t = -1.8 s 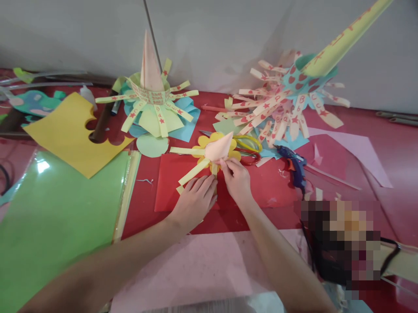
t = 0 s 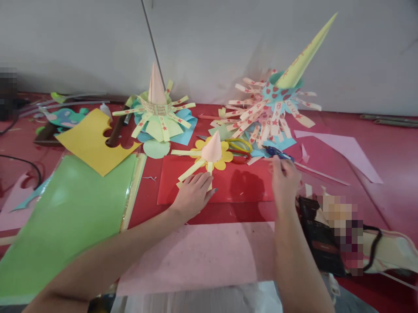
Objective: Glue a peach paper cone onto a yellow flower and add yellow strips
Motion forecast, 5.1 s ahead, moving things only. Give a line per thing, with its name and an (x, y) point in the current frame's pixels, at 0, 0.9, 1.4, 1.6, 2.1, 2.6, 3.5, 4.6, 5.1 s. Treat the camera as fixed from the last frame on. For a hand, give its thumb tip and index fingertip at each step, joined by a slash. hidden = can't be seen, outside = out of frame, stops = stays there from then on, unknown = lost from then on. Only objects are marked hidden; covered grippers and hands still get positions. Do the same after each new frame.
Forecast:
peach paper cone on yellow flower: (213, 150) (215, 145) (217, 131) (212, 150) stops
blue hot glue gun: (280, 155) (284, 158) (282, 158) (282, 158) (281, 158) (266, 156) (240, 160) (236, 160) (281, 155)
left hand: (214, 188)/(213, 179) (213, 121)/(216, 120) (225, 101)/(228, 102) (217, 128)/(219, 129) (214, 136)/(217, 132) (197, 165)/(199, 166) (198, 170)/(204, 168) (198, 171)/(204, 168) (200, 175)/(205, 174)
right hand: (277, 158)/(267, 163) (285, 165)/(292, 166) (278, 165)/(287, 166) (276, 166)/(288, 166) (275, 165)/(287, 166) (263, 166)/(271, 162) (242, 172)/(245, 162) (243, 172)/(244, 161) (273, 164)/(285, 162)

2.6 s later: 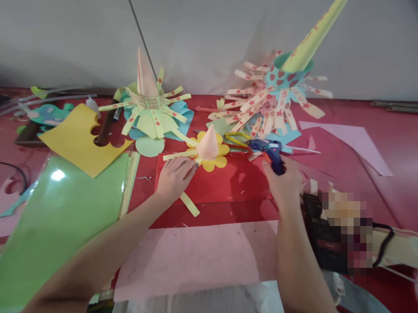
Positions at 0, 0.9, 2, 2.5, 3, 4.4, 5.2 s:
blue hot glue gun: (269, 151) (240, 157) (235, 157) (285, 149) (282, 152) (285, 156) (285, 156)
yellow paper strip: (188, 203) (188, 203) (188, 203) (188, 203) (177, 189) (206, 176) (208, 176)
left hand: (194, 164)/(196, 165) (195, 169)/(201, 166) (195, 169)/(202, 166) (198, 174)/(203, 172) (185, 207)/(193, 204) (197, 178)/(196, 181) (205, 163)/(204, 164)
right hand: (265, 162)/(274, 157) (243, 169)/(246, 159) (243, 170)/(244, 158) (276, 159)/(289, 156) (279, 159)/(292, 153) (222, 176)/(224, 180) (207, 191)/(210, 200)

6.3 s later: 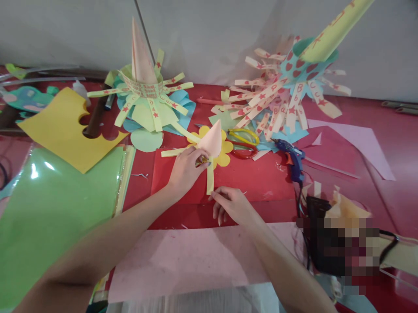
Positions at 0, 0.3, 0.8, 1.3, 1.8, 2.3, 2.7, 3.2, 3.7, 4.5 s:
peach paper cone on yellow flower: (212, 142) (212, 142) (212, 142) (212, 142) (212, 142) (212, 142) (212, 142) (213, 143) (218, 132) (215, 146)
yellow paper strip: (210, 177) (210, 177) (210, 178) (210, 179) (210, 177) (210, 179) (210, 179) (214, 180) (220, 172) hidden
left hand: (206, 163)/(207, 160) (207, 163)/(209, 160) (207, 163)/(209, 160) (209, 166)/(209, 159) (209, 169)/(209, 159) (208, 168)/(209, 159) (209, 169)/(210, 159) (221, 117)/(216, 115) (221, 93)/(217, 99) (223, 124)/(220, 127)
right hand: (211, 192)/(211, 201) (211, 193)/(210, 201) (210, 193)/(210, 201) (227, 179)/(227, 186) (206, 185)/(213, 186) (203, 186)/(208, 182) (206, 185)/(210, 183) (243, 174)/(224, 188) (246, 176)/(229, 193) (246, 173)/(232, 190)

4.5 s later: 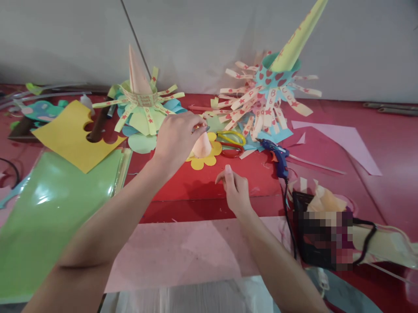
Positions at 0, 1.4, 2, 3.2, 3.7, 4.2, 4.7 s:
left hand: (204, 126)/(204, 129) (180, 157)/(181, 163) (180, 150)/(183, 157) (183, 155)/(183, 163) (183, 155)/(182, 163) (182, 153)/(180, 163) (182, 153)/(179, 163)
right hand: (227, 168)/(218, 185) (219, 172)/(218, 195) (217, 173)/(217, 196) (214, 110)/(207, 109) (208, 108)/(208, 110) (209, 94)/(211, 91) (201, 95)/(202, 94)

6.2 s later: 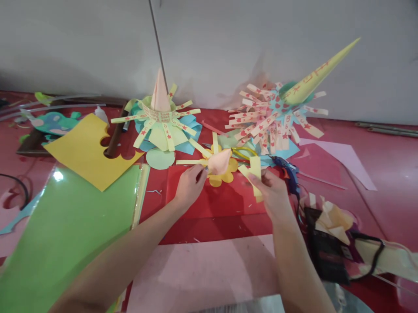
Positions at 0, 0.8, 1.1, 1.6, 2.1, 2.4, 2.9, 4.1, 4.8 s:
yellow paper strip: (248, 175) (235, 193) (231, 194) (218, 223) stops
yellow paper strip: (255, 174) (237, 185) (240, 192) (232, 198) (218, 194) (215, 192) (223, 183) (215, 231) (215, 231)
yellow paper strip: (256, 171) (239, 181) (244, 183) (235, 185) (240, 188) (240, 188) (247, 185) (236, 190) (234, 190)
left hand: (205, 169)/(201, 179) (234, 192)/(229, 187) (216, 180)/(216, 180) (227, 187)/(226, 187) (213, 185)/(208, 187) (209, 180)/(204, 183) (239, 210)/(237, 201) (213, 210)/(201, 222) (204, 183)/(199, 180)
right hand: (248, 175)/(248, 174) (234, 188)/(229, 189) (237, 186)/(232, 187) (229, 192)/(222, 192) (239, 185)/(225, 186) (240, 184)/(225, 188) (246, 183)/(229, 183) (234, 186)/(226, 184) (233, 187)/(230, 192)

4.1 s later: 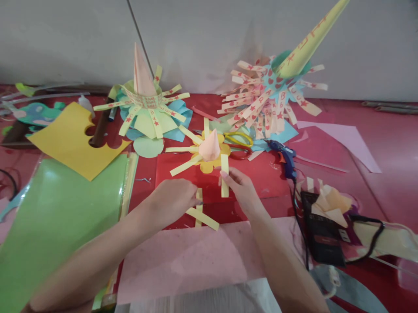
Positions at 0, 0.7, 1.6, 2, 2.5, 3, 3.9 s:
yellow paper strip: (184, 167) (184, 167) (184, 167) (184, 167) (196, 163) (198, 160) (191, 168)
yellow paper strip: (225, 176) (223, 176) (220, 180) (225, 173) (224, 168) (231, 165) (224, 171)
left hand: (200, 196)/(187, 208) (192, 170)/(188, 168) (175, 170)/(174, 168) (179, 170)/(177, 170) (192, 168)/(190, 167) (195, 163)/(190, 162) (216, 186)/(213, 192)
right hand: (221, 171)/(215, 170) (222, 173)/(220, 179) (221, 176)/(218, 175) (225, 170)/(219, 170) (225, 163)/(221, 163) (231, 161)/(223, 158) (231, 161)/(227, 163)

